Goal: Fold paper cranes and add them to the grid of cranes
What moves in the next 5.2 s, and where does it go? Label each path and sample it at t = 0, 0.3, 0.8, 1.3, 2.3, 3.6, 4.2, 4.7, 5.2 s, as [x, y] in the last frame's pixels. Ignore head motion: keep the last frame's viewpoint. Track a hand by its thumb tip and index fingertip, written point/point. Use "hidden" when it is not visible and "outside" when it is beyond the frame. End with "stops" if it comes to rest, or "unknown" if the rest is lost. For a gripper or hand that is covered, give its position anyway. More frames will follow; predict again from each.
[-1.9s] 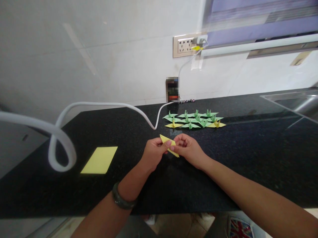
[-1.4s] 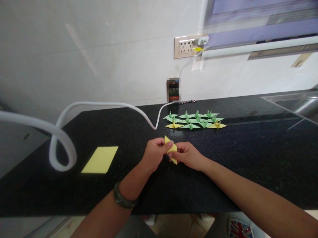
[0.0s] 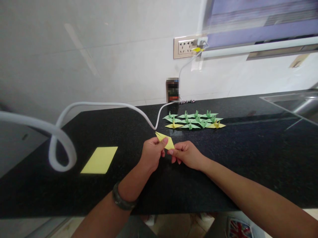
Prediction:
folded yellow origami paper: [166, 141] [168, 139] [171, 138] [170, 138] [169, 142] [171, 141] [171, 147] [171, 143] [171, 142]
left hand: [168, 139]/[167, 144] [169, 139]/[170, 142] [173, 142]/[172, 144] [170, 141]/[169, 147] [172, 146]/[171, 150] [174, 145]/[172, 149] [174, 151]/[172, 153] [168, 139]/[169, 143] [171, 142]/[171, 145]
right hand: [170, 151]/[172, 160] [171, 146]/[171, 154] [175, 142]/[176, 144] [173, 145]/[176, 148] [175, 148]/[172, 149] [174, 143]/[175, 144] [175, 144]/[174, 146] [173, 147]/[176, 149] [174, 144]/[176, 152]

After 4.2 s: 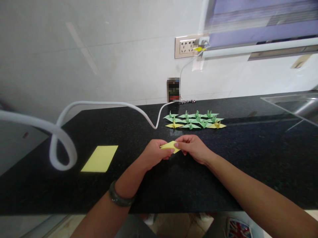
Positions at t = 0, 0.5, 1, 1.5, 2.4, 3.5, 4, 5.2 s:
folded yellow origami paper: [171, 146] [171, 143] [171, 142] [169, 140] [171, 140] stops
left hand: [174, 150]/[172, 152] [168, 138]/[169, 143] [171, 141]/[171, 144] [170, 141]/[169, 144] [172, 144]/[172, 145] [172, 143]/[174, 147] [174, 145]/[174, 147] [178, 150]/[178, 150]

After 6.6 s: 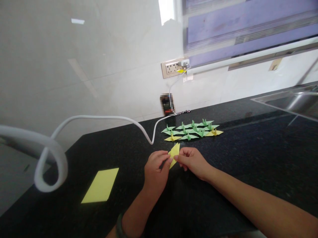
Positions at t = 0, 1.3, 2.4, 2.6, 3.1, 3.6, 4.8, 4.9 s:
folded yellow origami paper: [174, 154] [176, 166] [175, 165] [174, 165] [171, 160] [171, 163] [171, 152] [172, 152]
left hand: [172, 160]/[172, 155] [174, 163]/[174, 162] [174, 162]/[175, 162] [173, 161]/[174, 163] [170, 157]/[170, 159] [173, 159]/[172, 161] [171, 158]/[169, 155] [171, 159]/[169, 155]
right hand: [175, 156]/[181, 161] [180, 163]/[174, 165] [176, 162]/[173, 162] [176, 160]/[175, 163] [177, 166]/[173, 158] [176, 163]/[174, 165] [174, 158]/[173, 155] [173, 159]/[172, 160]

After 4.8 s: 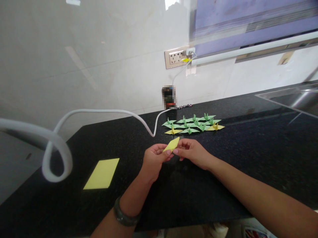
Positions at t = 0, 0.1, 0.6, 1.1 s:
right hand: [175, 150]/[174, 148] [174, 152]/[173, 152] [175, 149]/[176, 156] [174, 151]/[174, 153]

